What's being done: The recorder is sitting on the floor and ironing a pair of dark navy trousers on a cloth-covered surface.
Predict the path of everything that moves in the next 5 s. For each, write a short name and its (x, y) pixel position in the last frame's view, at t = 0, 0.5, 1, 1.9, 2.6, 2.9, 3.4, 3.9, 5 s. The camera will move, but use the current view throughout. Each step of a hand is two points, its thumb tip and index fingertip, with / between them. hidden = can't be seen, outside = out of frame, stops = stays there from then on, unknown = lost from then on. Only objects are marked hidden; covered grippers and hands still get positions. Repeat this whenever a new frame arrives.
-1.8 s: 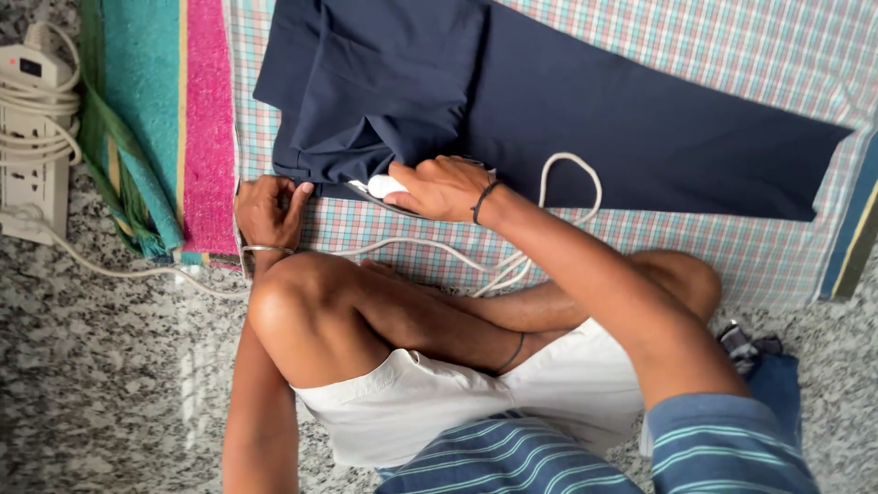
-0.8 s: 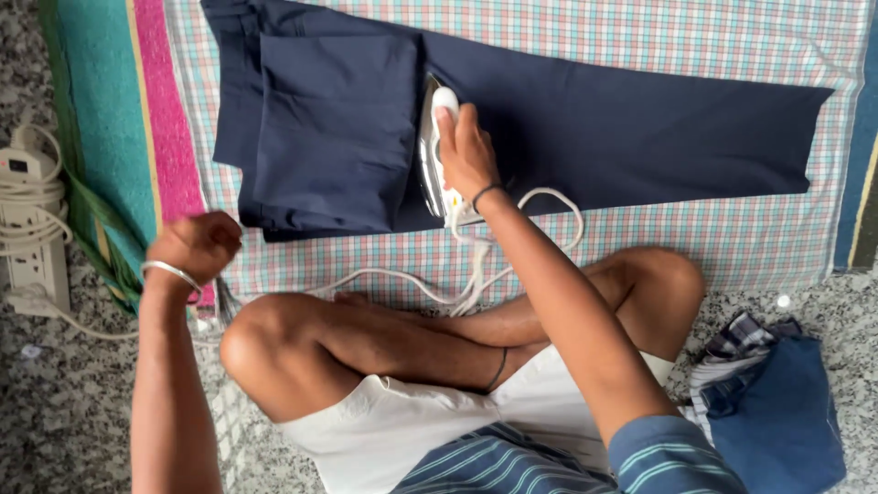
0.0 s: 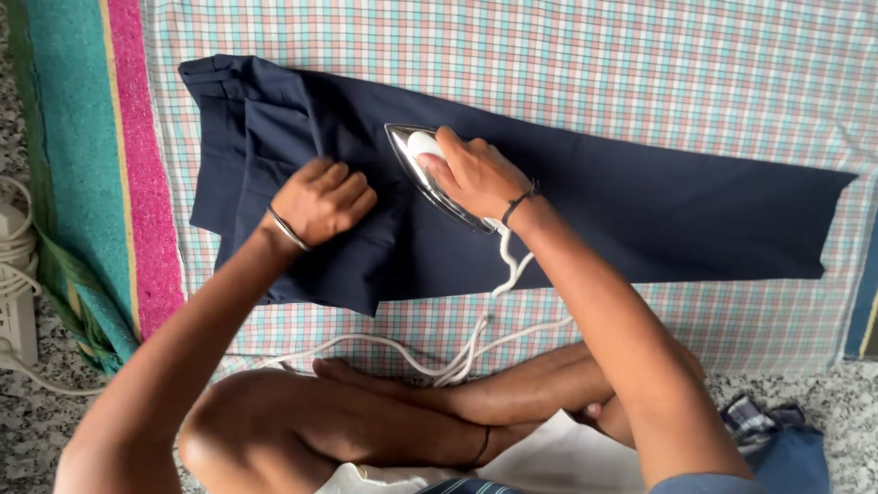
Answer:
white and chrome clothes iron: (439, 176) (358, 104) (257, 58) (483, 270) (655, 220) (538, 242) (642, 231) (647, 244) (874, 207)
dark navy trousers: (480, 199) (483, 222) (487, 231) (482, 221) (469, 203) stops
left hand: (355, 195)/(363, 187) (362, 215)/(372, 200) (366, 211)/(373, 199) (368, 197)/(350, 194) (388, 238)/(377, 189) (389, 235)/(380, 187) (390, 230)/(377, 180) (432, 217)/(409, 164) (578, 210)/(545, 151)
right hand: (424, 155)/(450, 152) (330, 81)/(358, 75) (202, 24)/(228, 14) (487, 255)/(501, 250) (664, 182)/(678, 192) (542, 232)/(532, 221) (649, 208)/(672, 212) (653, 248)/(643, 231) outside

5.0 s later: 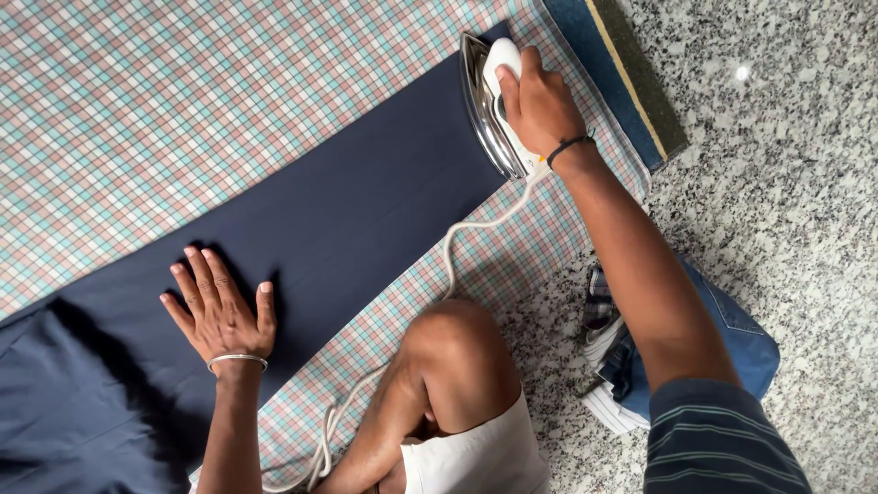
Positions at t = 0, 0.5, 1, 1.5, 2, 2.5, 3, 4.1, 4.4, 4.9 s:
white and chrome clothes iron: (502, 107) (523, 92) (523, 96) (526, 85) (435, 209) (352, 305) (293, 386) (244, 408) (190, 398) (431, 184)
left hand: (266, 281)/(203, 252) (321, 272)/(249, 231) (454, 176)/(397, 115) (439, 182)/(379, 121) (239, 415)/(167, 396) (200, 463)/(160, 452) (211, 448)/(169, 473) (131, 441)/(96, 425) (149, 443)/(102, 429) (265, 344)/(205, 318)
right hand: (499, 72)/(522, 65) (521, 53)/(544, 44) (521, 56)/(542, 53) (523, 53)/(540, 43) (440, 246)/(437, 214) (349, 339)/(357, 303) (283, 418)/(295, 379) (223, 409)/(246, 388) (159, 406)/(169, 386) (423, 154)/(442, 148)

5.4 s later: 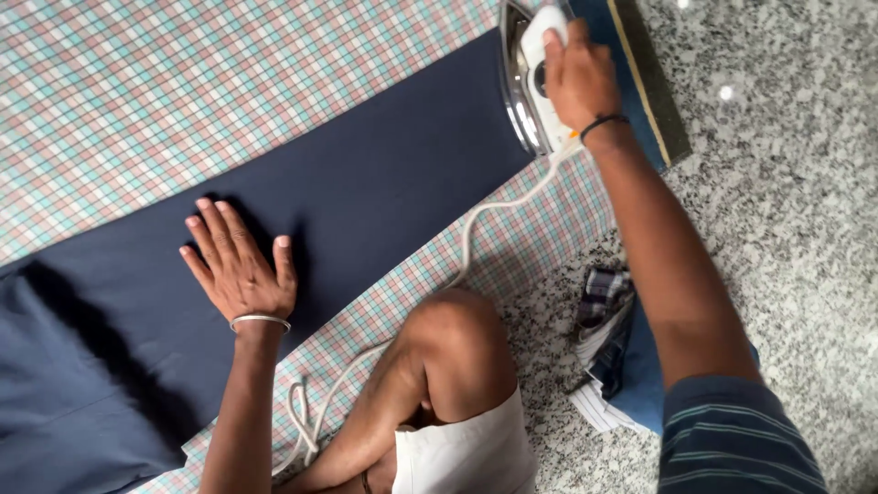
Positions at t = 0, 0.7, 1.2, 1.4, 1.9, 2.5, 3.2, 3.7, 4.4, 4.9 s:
white and chrome clothes iron: (539, 80) (297, 252) (74, 283) (40, 286) (228, 256) (266, 244) (377, 141) (480, 74) (538, 141) (424, 163)
dark navy trousers: (206, 281) (236, 290) (215, 310) (207, 315) (214, 312) (205, 315) (205, 261) stops
left hand: (278, 234)/(212, 204) (18, 299)/(30, 322) (13, 339)/(33, 345) (11, 343)/(30, 349) (15, 341)/(33, 346) (13, 342)/(29, 348) (42, 311)/(5, 324) (358, 184)/(315, 134) (366, 184)/(308, 128) (355, 182)/(301, 131)
right hand: (545, 35)/(565, 33) (292, 290)/(288, 252) (47, 304)/(66, 264) (8, 305)/(29, 264) (203, 261)/(218, 228) (255, 247)/(272, 218) (360, 123)/(374, 97) (471, 36)/(495, 29) (537, 108)/(555, 109) (411, 148)/(435, 143)

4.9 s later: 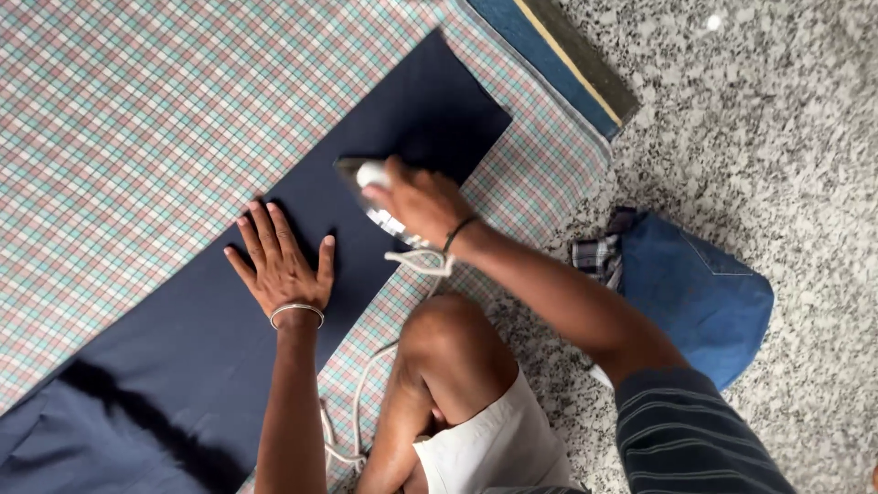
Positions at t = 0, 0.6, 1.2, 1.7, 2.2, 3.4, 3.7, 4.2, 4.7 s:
white and chrome clothes iron: (388, 202) (473, 94) (463, 88) (388, 227) (211, 370) (396, 127) (294, 258) (239, 314) (454, 100)
left hand: (330, 238)/(267, 207) (335, 239)/(267, 207) (314, 258)/(243, 233) (261, 396)/(194, 404) (150, 440)/(99, 425) (241, 330)/(173, 323) (217, 383)/(153, 400) (186, 378)/(127, 366) (240, 333)/(171, 325)
right hand: (371, 192)/(393, 179) (461, 55)/(484, 50) (451, 48)/(467, 40) (364, 196)/(387, 182) (153, 400)/(170, 370) (392, 113)/(410, 94) (282, 259)/(293, 236) (191, 332)/(211, 304) (444, 69)/(464, 57)

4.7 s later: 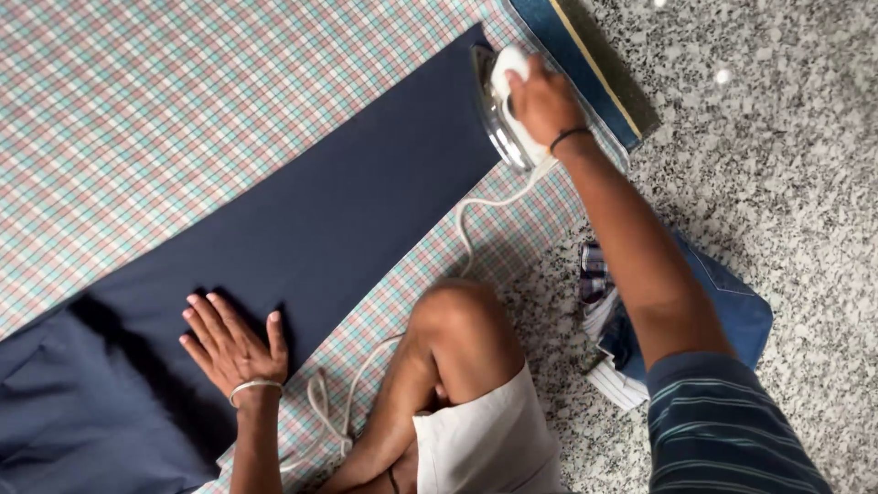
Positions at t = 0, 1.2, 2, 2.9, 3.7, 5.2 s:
white and chrome clothes iron: (513, 107) (219, 182) outside outside outside hidden
dark navy trousers: (226, 288) (226, 288) (226, 288) (304, 304) (271, 281) (279, 272)
left hand: (275, 311)/(208, 295) outside outside outside (77, 423)/(41, 451) unknown
right hand: (506, 77)/(526, 68) (184, 182)/(228, 134) outside (131, 453)/(146, 406) (282, 252)/(285, 246) (496, 18)/(508, 23)

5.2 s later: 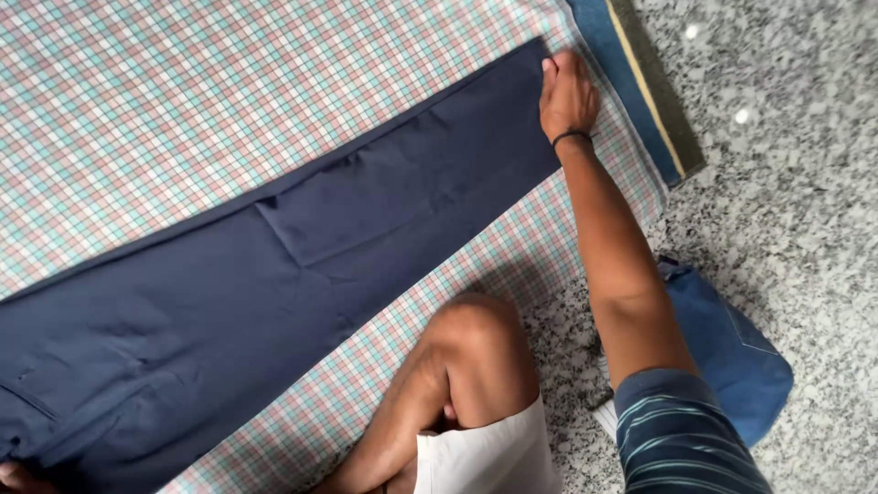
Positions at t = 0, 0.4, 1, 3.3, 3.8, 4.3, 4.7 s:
dark navy trousers: (288, 274) (289, 277) (282, 277) (327, 277) (322, 287) (284, 265) (293, 297)
right hand: (546, 59)/(556, 65) (554, 56)/(572, 50) (558, 151)/(542, 143) (557, 24)/(557, 6) (556, 53)/(562, 53) (570, 109)/(573, 121) (595, 136)/(603, 142)

